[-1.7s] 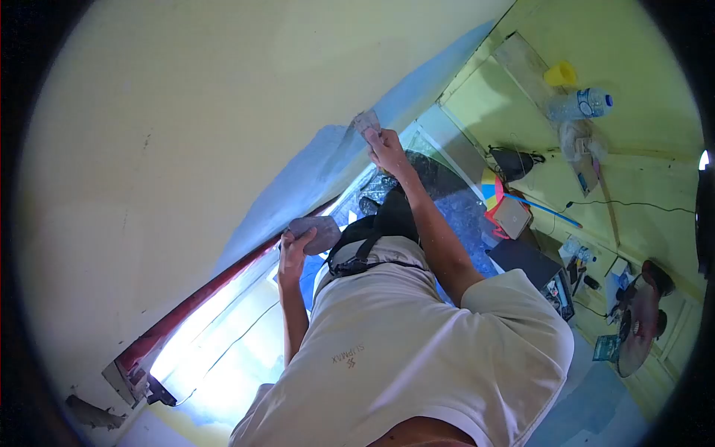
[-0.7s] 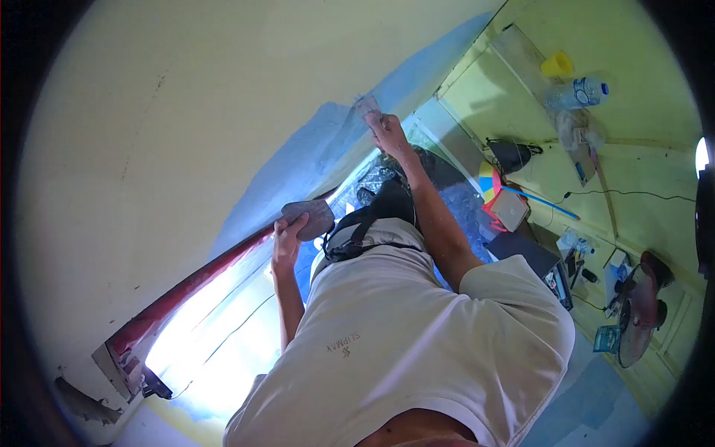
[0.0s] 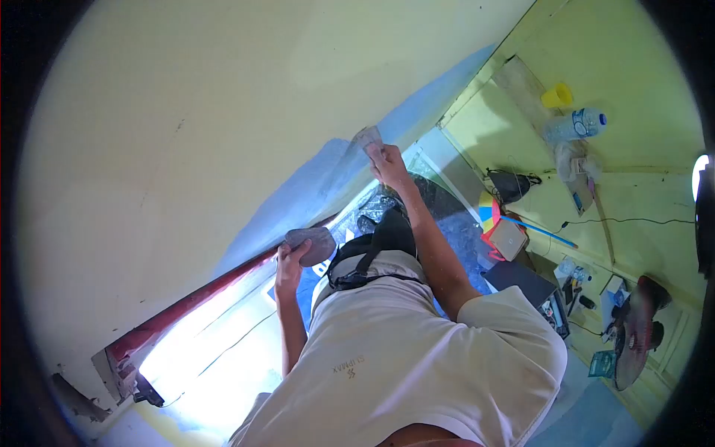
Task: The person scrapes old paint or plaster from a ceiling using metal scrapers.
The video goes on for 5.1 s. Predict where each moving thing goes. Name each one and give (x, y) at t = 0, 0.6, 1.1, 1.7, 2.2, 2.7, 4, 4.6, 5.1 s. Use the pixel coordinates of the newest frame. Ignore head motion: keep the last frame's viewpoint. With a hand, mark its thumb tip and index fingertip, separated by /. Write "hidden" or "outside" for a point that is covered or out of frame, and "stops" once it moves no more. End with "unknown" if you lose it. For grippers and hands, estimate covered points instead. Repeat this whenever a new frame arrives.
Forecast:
right hand: (373, 147)/(377, 166) (375, 144)/(376, 158) (373, 144)/(376, 160) (370, 149)/(376, 164) (370, 153)/(370, 164) (367, 150)/(371, 163) (366, 152)/(368, 164) (360, 150)/(360, 165) (357, 149)/(360, 168)

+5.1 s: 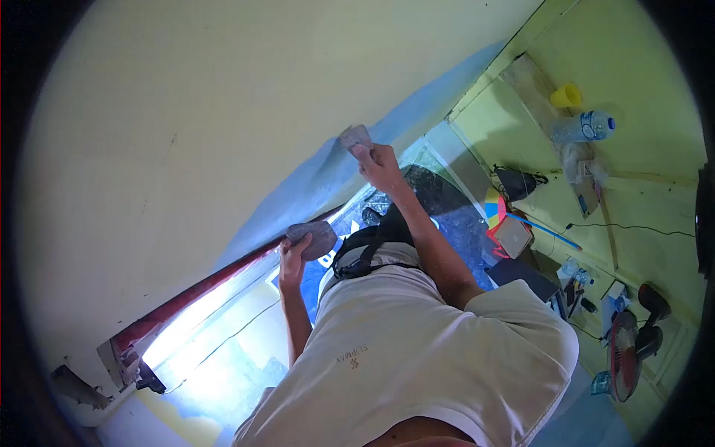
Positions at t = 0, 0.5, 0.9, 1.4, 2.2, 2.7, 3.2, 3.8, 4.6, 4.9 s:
narrow metal scraper: (356, 139) (352, 137) (377, 133) (375, 135) (375, 134) (376, 133) (379, 132) (373, 131) (363, 130) (369, 133)
right hand: (357, 147)/(360, 165) (355, 148)/(360, 166) (376, 141)/(380, 158) (372, 143)/(373, 155) (375, 140)/(378, 154) (374, 141)/(378, 154) (377, 138)/(383, 154) (375, 137)/(380, 158) (368, 139)/(372, 157) (370, 141)/(375, 162)

